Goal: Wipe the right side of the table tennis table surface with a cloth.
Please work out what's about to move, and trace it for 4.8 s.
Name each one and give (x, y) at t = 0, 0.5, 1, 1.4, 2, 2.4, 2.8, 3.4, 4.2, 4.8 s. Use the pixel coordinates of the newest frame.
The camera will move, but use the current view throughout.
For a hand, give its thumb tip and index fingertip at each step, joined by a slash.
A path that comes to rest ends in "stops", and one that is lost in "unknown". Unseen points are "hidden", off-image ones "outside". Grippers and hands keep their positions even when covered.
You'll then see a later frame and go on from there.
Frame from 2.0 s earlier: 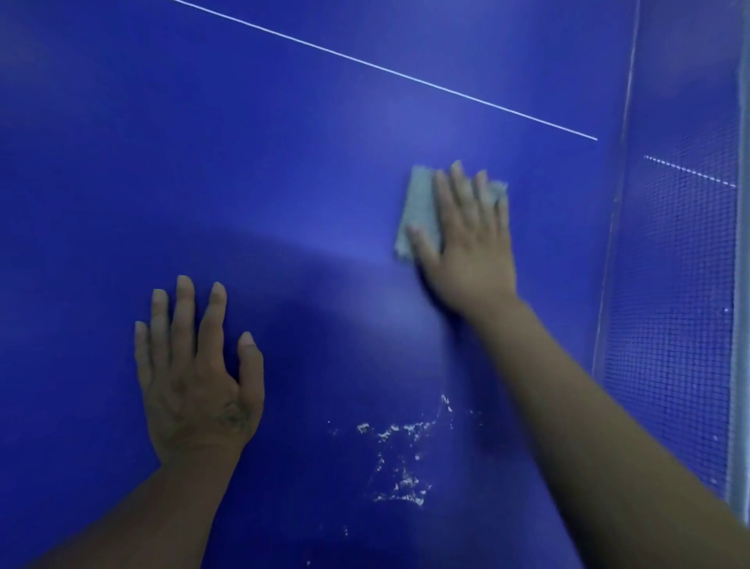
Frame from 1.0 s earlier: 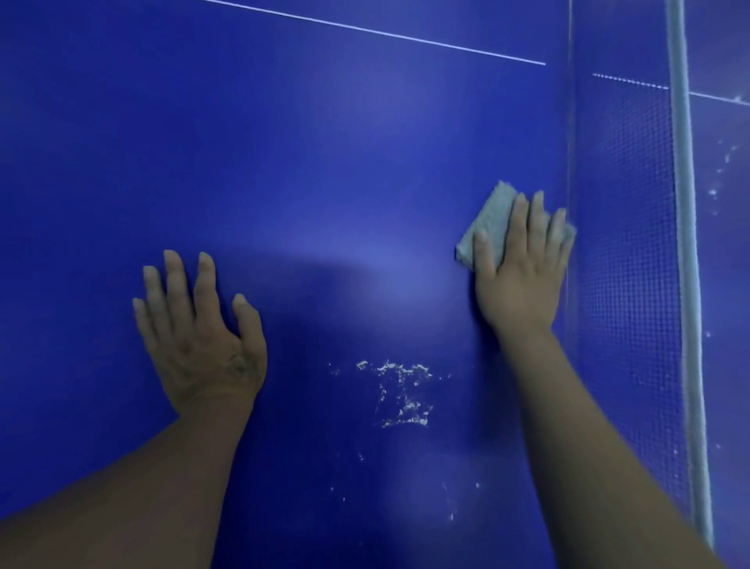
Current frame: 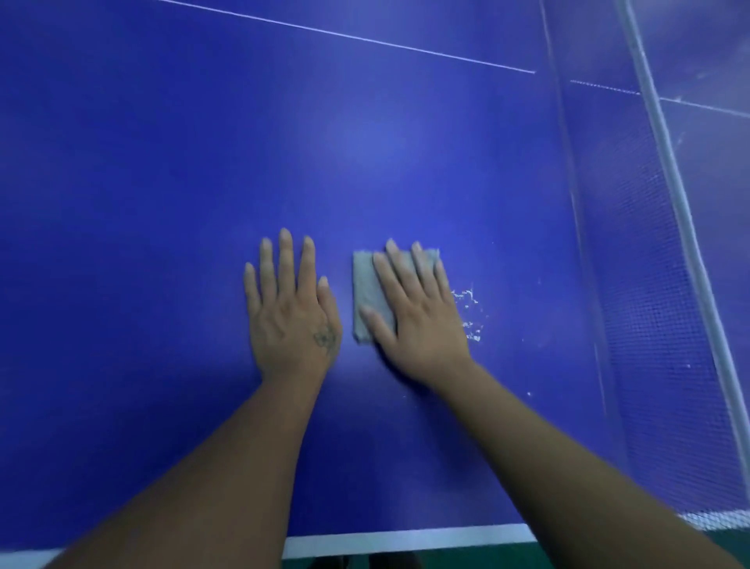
light blue-gray folded cloth: (396, 294) (482, 196) (507, 285) (545, 288) (519, 200) (464, 376) (400, 187) (431, 416) (449, 420) (537, 486)
left hand: (317, 278)/(295, 237) (324, 342)/(302, 300) (327, 340)/(302, 299) (330, 340)/(304, 300) (329, 338)/(305, 299) (326, 338)/(303, 299) (321, 339)/(302, 300) (310, 342)/(283, 308) (314, 343)/(286, 306) (321, 345)/(289, 305)
right hand: (369, 306)/(383, 258) (460, 194)/(482, 164) (481, 292)/(500, 252) (529, 288)/(557, 261) (493, 194)/(527, 173) (436, 397)/(444, 340) (373, 191)/(396, 156) (409, 448)/(398, 387) (413, 434)/(433, 375) (509, 481)/(548, 440)

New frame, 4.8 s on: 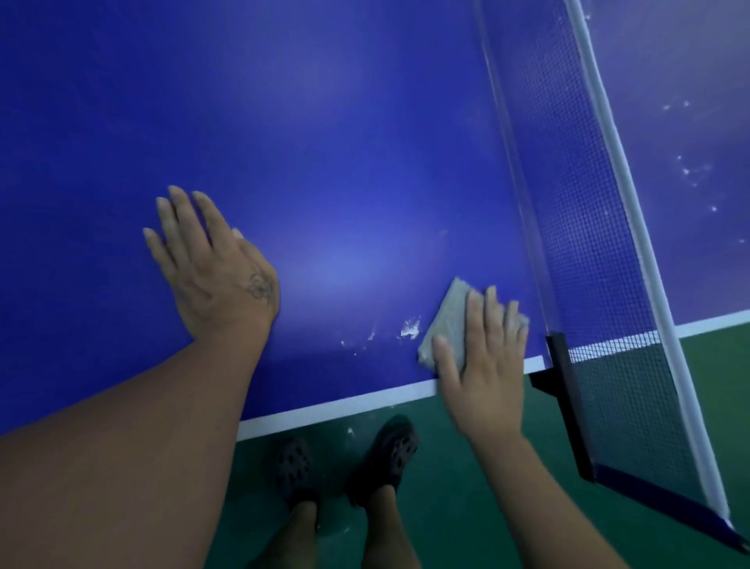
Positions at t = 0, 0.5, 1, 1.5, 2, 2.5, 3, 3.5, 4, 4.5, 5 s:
light blue-gray folded cloth: (471, 336) (489, 326) (477, 211) (461, 325) (412, 381) (510, 269) (464, 371) (464, 357) (457, 295) (501, 364) (504, 363)
left hand: (228, 232)/(183, 194) (231, 302)/(198, 255) (235, 320)/(200, 270) stops
right hand: (445, 336)/(478, 294) (464, 327)/(497, 290) (454, 210)/(489, 182) (437, 330)/(459, 283) (381, 393)/(397, 339) (497, 265)/(531, 246) (444, 373)/(477, 338) (442, 357)/(469, 318) (435, 297)/(457, 256) (482, 361)/(515, 337) (483, 361)/(523, 339)

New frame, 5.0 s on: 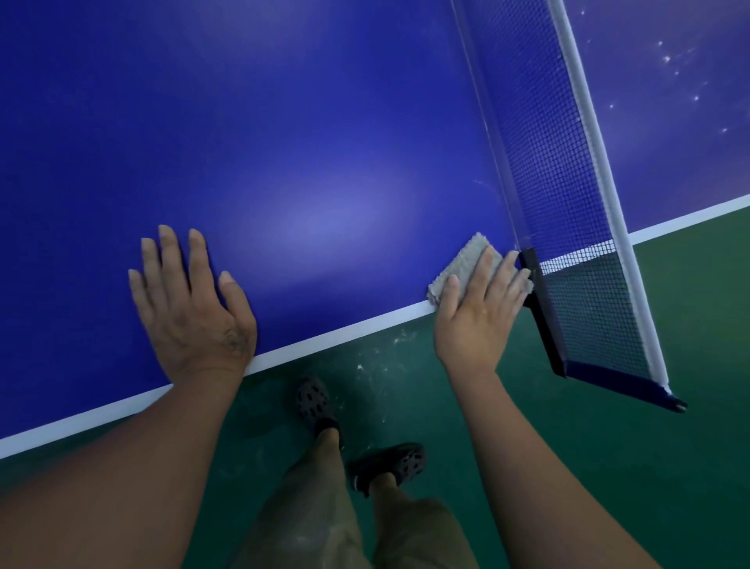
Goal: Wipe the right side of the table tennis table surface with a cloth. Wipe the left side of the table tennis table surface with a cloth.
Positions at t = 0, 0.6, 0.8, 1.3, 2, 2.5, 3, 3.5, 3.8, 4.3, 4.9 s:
light blue-gray folded cloth: (478, 282) (486, 281) (470, 300) (476, 375) (728, 530) outside outside (662, 220) (609, 228) (584, 204) (574, 172)
left hand: (215, 273)/(176, 231) (215, 274)/(175, 234) (214, 275)/(174, 235) (263, 339)/(228, 297) (625, 476)/(636, 456) outside outside (715, 275)/(684, 225) (709, 287)/(661, 246) (637, 266)/(584, 250) (591, 214)/(549, 210)
right hand: (458, 282)/(496, 257) (466, 281)/(498, 252) (451, 297)/(486, 268) (487, 379)/(479, 344) outside outside outside (686, 238)/(688, 193) (637, 248)/(626, 218) (588, 231)/(557, 203) (577, 197)/(545, 177)

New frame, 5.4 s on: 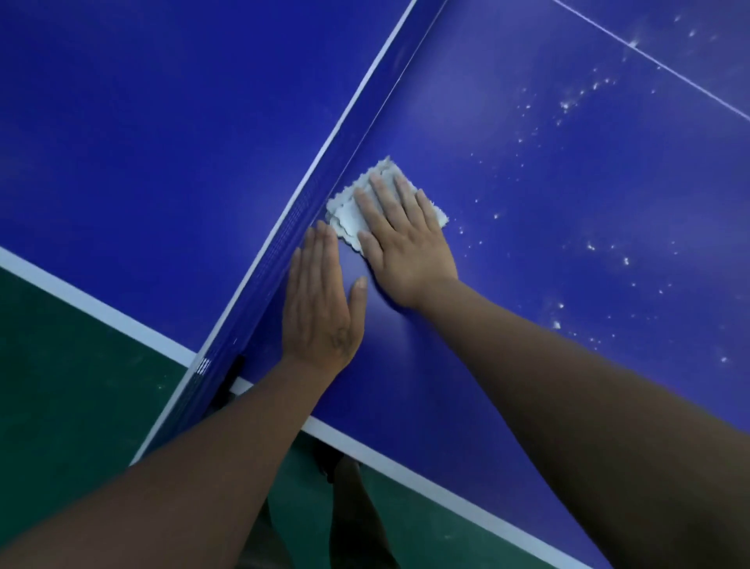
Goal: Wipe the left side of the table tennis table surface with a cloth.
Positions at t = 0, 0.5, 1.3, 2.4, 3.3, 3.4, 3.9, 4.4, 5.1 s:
light blue-gray folded cloth: (386, 214) (450, 148) (457, 49) (626, 72) (545, 82) (542, 56) (584, 102) (604, 171) (565, 222)
left hand: (354, 275)/(319, 230) (409, 191)/(374, 142) (412, 182)/(386, 134) (414, 185)/(387, 138) (413, 188)/(388, 136) (413, 187)/(388, 137) (413, 187)/(389, 136) (411, 181)/(387, 136) (404, 175)/(388, 136)
right hand: (364, 232)/(365, 188) (434, 157)/(438, 117) (439, 59)/(451, 17) (612, 48)/(645, 50) (519, 75)/(552, 47) (517, 49)/(547, 23) (562, 90)/(606, 77) (582, 159)/(623, 149) (534, 221)/(569, 195)

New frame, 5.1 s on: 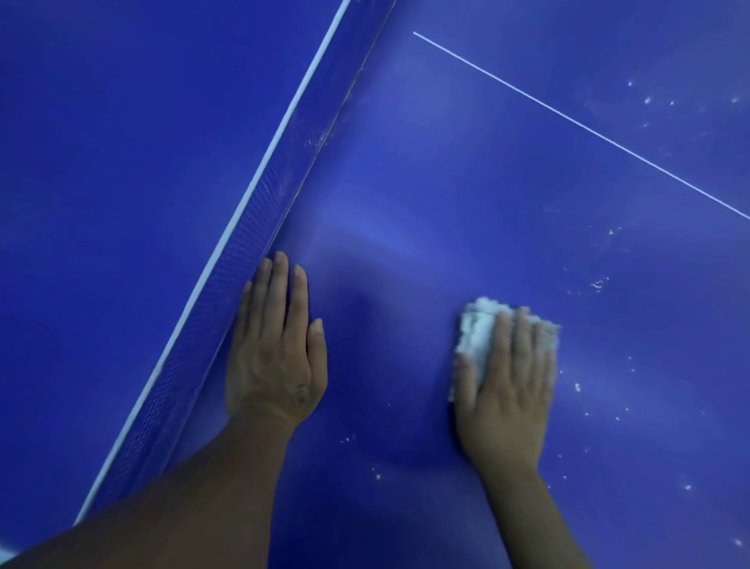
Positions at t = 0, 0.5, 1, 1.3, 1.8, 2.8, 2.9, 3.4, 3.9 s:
light blue-gray folded cloth: (504, 355) (386, 404) (369, 410) (464, 446) (325, 442) (516, 510) (465, 511) outside (552, 536)
left hand: (309, 315)/(286, 266) (305, 314)/(284, 266) (278, 332)/(275, 291) (240, 419)/(232, 368) (233, 419)/(231, 368) (245, 424)/(231, 374) (243, 425)/(232, 375) (249, 436)/(233, 384) (385, 429)/(349, 371)
right hand: (469, 354)/(510, 317) (356, 412)/(384, 363) (334, 411)/(356, 363) (428, 440)/(448, 396) (290, 462)/(294, 410) (484, 495)/(520, 457) (434, 496)/(468, 459) outside (521, 527)/(542, 483)

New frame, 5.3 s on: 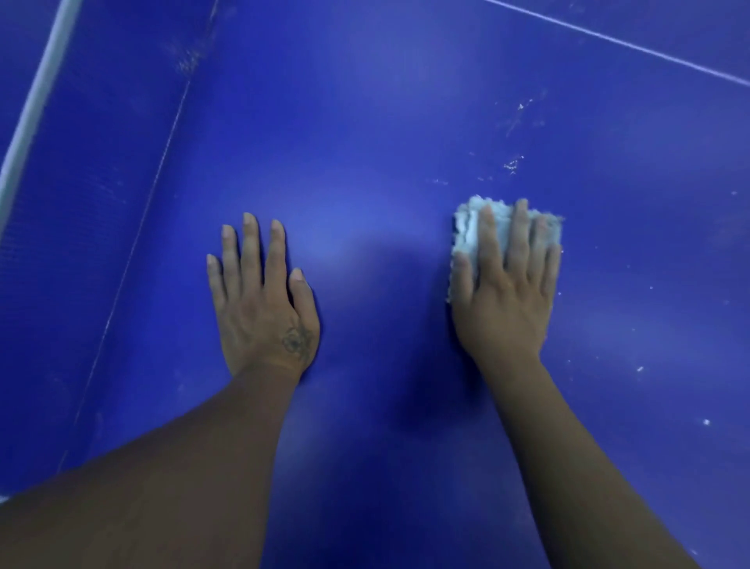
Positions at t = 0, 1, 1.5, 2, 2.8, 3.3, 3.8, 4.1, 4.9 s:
light blue-gray folded cloth: (505, 255) (422, 120) (542, 132) (595, 77) (641, 195) (502, 228) (459, 277) (609, 297) (591, 367)
left hand: (289, 270)/(262, 221) (340, 179)/(306, 130) (339, 178)/(306, 132) (338, 178)/(306, 133) (338, 178)/(308, 133) (342, 180)/(312, 133) (331, 316)/(309, 270) (327, 317)/(309, 270) (325, 317)/(306, 269)
right hand: (468, 252)/(497, 209) (387, 111)/(406, 66) (511, 115)/(549, 83) (567, 64)/(598, 29) (611, 182)/(648, 153) (467, 222)/(487, 181) (424, 273)/(443, 230) (573, 292)/(599, 251) (550, 358)/(582, 320)

